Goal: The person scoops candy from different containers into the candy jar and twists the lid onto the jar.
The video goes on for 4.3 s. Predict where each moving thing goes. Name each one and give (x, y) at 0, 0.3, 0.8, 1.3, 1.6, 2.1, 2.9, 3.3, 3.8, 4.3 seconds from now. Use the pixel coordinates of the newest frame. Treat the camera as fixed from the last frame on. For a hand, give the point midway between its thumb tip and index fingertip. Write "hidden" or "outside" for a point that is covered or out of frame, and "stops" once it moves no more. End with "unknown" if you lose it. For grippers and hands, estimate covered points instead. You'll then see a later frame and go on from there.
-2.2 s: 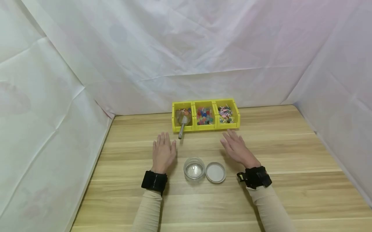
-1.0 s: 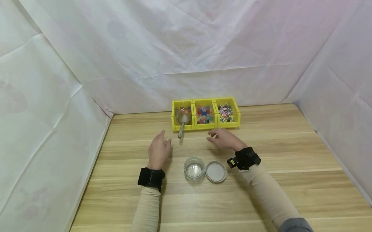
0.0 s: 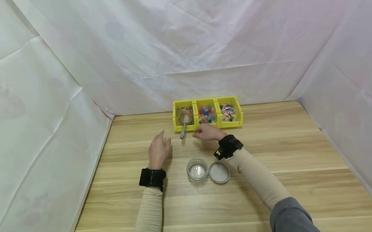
metal scoop: (185, 121) (185, 121) (185, 121) (185, 120) (185, 120) (186, 120) (187, 121) (188, 121) (189, 120) (194, 121)
right hand: (195, 137) (193, 137) (189, 137) (183, 138) (183, 137) (184, 136) (189, 131) (190, 131) (194, 129) (202, 131)

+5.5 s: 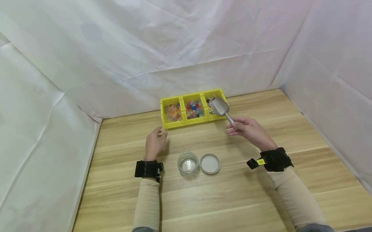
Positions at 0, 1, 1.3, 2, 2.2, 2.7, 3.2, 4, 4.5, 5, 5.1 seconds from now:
metal scoop: (222, 109) (224, 111) (221, 111) (218, 110) (217, 109) (217, 109) (217, 109) (215, 110) (215, 110) stops
left hand: (163, 129) (164, 122) (164, 121) unknown
right hand: (231, 122) (232, 121) (229, 120) (223, 116) (222, 115) (222, 114) (219, 116) (217, 116) (218, 117) (224, 116) (224, 116)

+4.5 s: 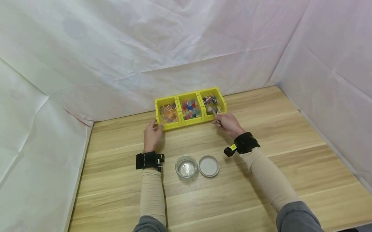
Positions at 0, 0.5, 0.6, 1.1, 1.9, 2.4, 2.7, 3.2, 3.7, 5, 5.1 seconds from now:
right hand: (216, 116) (222, 116) (222, 115) (227, 115) (226, 114) (221, 114) (218, 111) (216, 114) (219, 117) (229, 117) (230, 117)

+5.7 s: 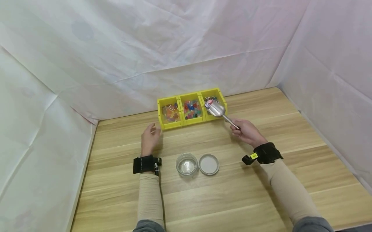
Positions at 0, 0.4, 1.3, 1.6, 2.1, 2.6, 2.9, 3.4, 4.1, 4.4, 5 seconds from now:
metal scoop: (219, 111) (217, 115) (210, 121) (208, 122) (207, 126) (206, 130) (205, 132) (206, 131) stops
clear candy jar: (187, 166) (187, 166) (187, 166) (187, 166) (187, 166) (187, 166) (187, 166) (187, 166) (188, 165) (188, 164) (186, 153)
pink and purple swirl candies: (208, 104) (205, 107) (197, 114) (194, 116) (193, 119) (191, 123) (190, 125) (191, 126) stops
left hand: (156, 126) (156, 126) (161, 129) (163, 131) (167, 135) (172, 144) (174, 148) (180, 161) (190, 164) (191, 166) (188, 154)
right hand: (230, 121) (229, 124) (224, 130) (223, 130) (222, 133) (222, 137) (221, 138) (221, 138) (220, 138) (221, 138) (223, 137)

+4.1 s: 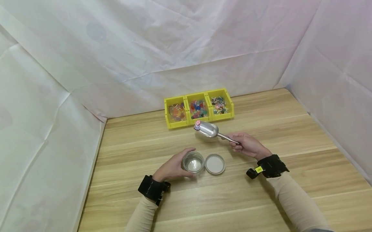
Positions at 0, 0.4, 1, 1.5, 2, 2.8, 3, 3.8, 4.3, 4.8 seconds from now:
clear candy jar: (194, 164) (194, 163) (192, 153) (193, 147) (194, 143) stops
left hand: (195, 163) (196, 165) (194, 153) (195, 147) (196, 144) stops
right hand: (226, 138) (227, 138) (229, 137) (229, 137) (229, 136) (232, 139) (233, 140) stops

